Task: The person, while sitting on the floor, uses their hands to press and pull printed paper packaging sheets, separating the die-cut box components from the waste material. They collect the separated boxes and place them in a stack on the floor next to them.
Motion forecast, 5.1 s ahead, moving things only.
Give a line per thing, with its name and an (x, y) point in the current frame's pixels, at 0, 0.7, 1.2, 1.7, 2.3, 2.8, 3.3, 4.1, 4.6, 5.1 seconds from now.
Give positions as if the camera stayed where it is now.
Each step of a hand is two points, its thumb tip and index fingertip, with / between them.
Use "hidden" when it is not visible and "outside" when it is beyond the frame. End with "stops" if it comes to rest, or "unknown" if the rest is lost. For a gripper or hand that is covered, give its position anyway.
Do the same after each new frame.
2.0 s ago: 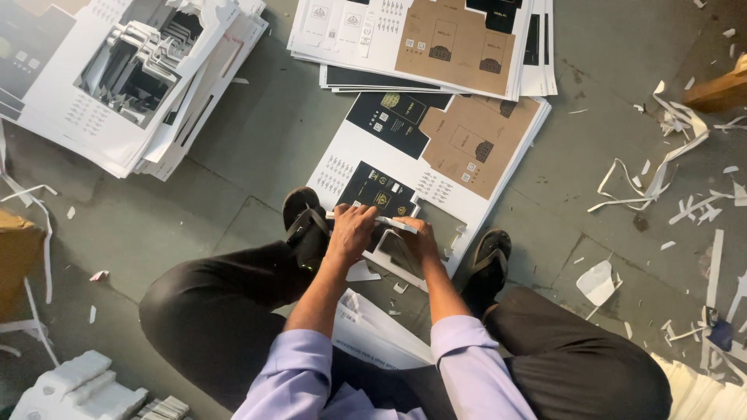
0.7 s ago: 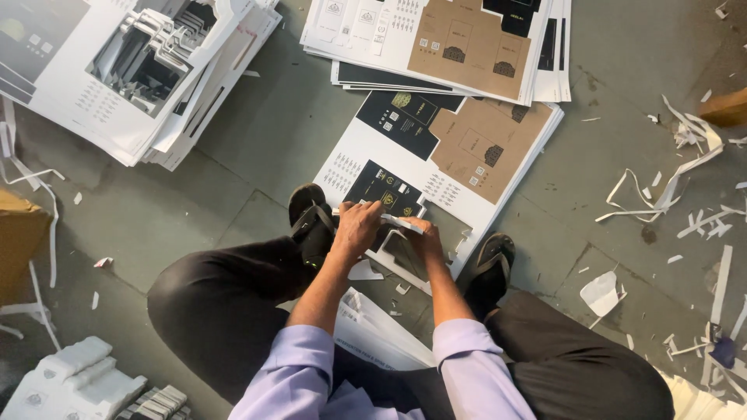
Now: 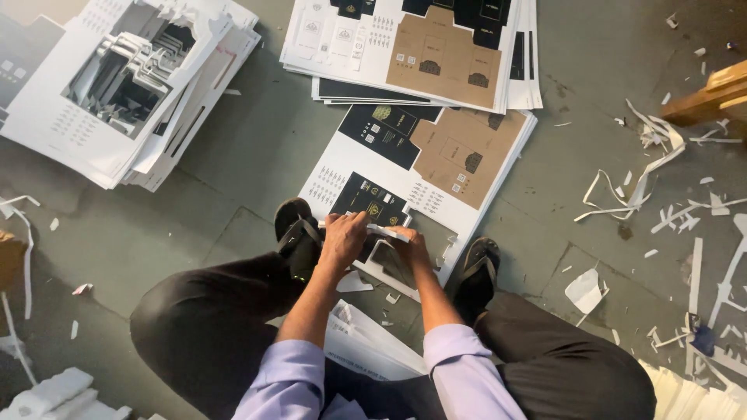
bundle of white die-cut box blanks: (372, 229) (368, 228) (365, 229) (358, 232) (343, 241) (284, 234) (204, 294) outside outside outside
left hand: (365, 228)/(365, 224) (362, 227)/(363, 224) (361, 228)/(360, 224) (359, 236)/(359, 217) (345, 242)/(347, 235) (260, 234)/(247, 224) (118, 377)/(53, 346) outside (37, 414)/(42, 417) outside
right hand: (386, 235)/(385, 230) (383, 234)/(381, 229) (383, 232)/(380, 229) (375, 238)/(374, 233) (367, 242)/(367, 236) (318, 244)/(319, 240) (264, 295)/(290, 279) (381, 278)/(382, 269) (390, 275)/(395, 274) (372, 282)/(376, 274)

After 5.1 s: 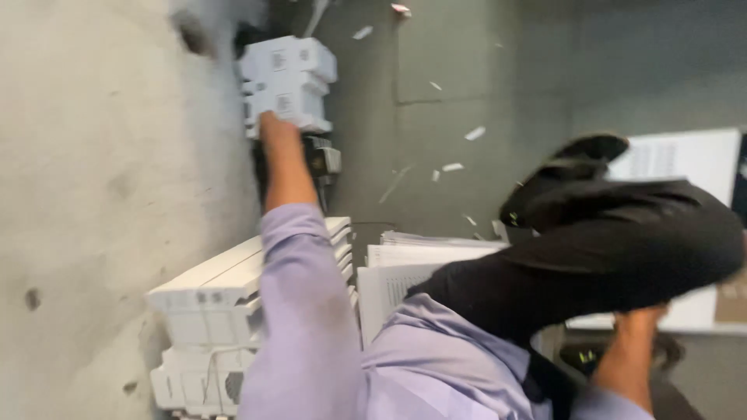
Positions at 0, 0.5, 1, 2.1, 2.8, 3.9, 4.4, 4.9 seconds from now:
stack of printed packaging sheets: (689, 161) (689, 161) (689, 161) (689, 161) (677, 230) (660, 232) (666, 236) (672, 240)
left hand: (266, 131)/(257, 136) (402, 48)/(392, 36) (744, 210)/(746, 197) (678, 148)/(707, 121) (722, 236)/outside (722, 232)/outside unknown
right hand: (648, 253)/(647, 246) (619, 248)/(626, 246) (647, 247)/(658, 252) (666, 244)/(680, 254) (717, 259)/(703, 240) (644, 261)/(649, 253) (636, 267)/(629, 258) (620, 256)/(619, 256)

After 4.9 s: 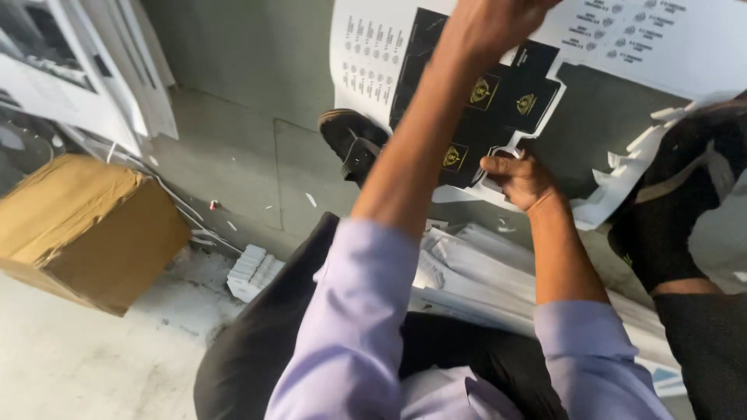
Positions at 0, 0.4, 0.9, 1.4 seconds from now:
bundle of black die-cut box blanks: (484, 107) (457, 129) (460, 138) (473, 138)
stack of printed packaging sheets: (579, 13) (580, 20) (594, 39) (598, 44)
right hand: (487, 164)/(495, 155) (481, 155)/(479, 142) (494, 161)/(486, 151) (500, 156)/(491, 145)

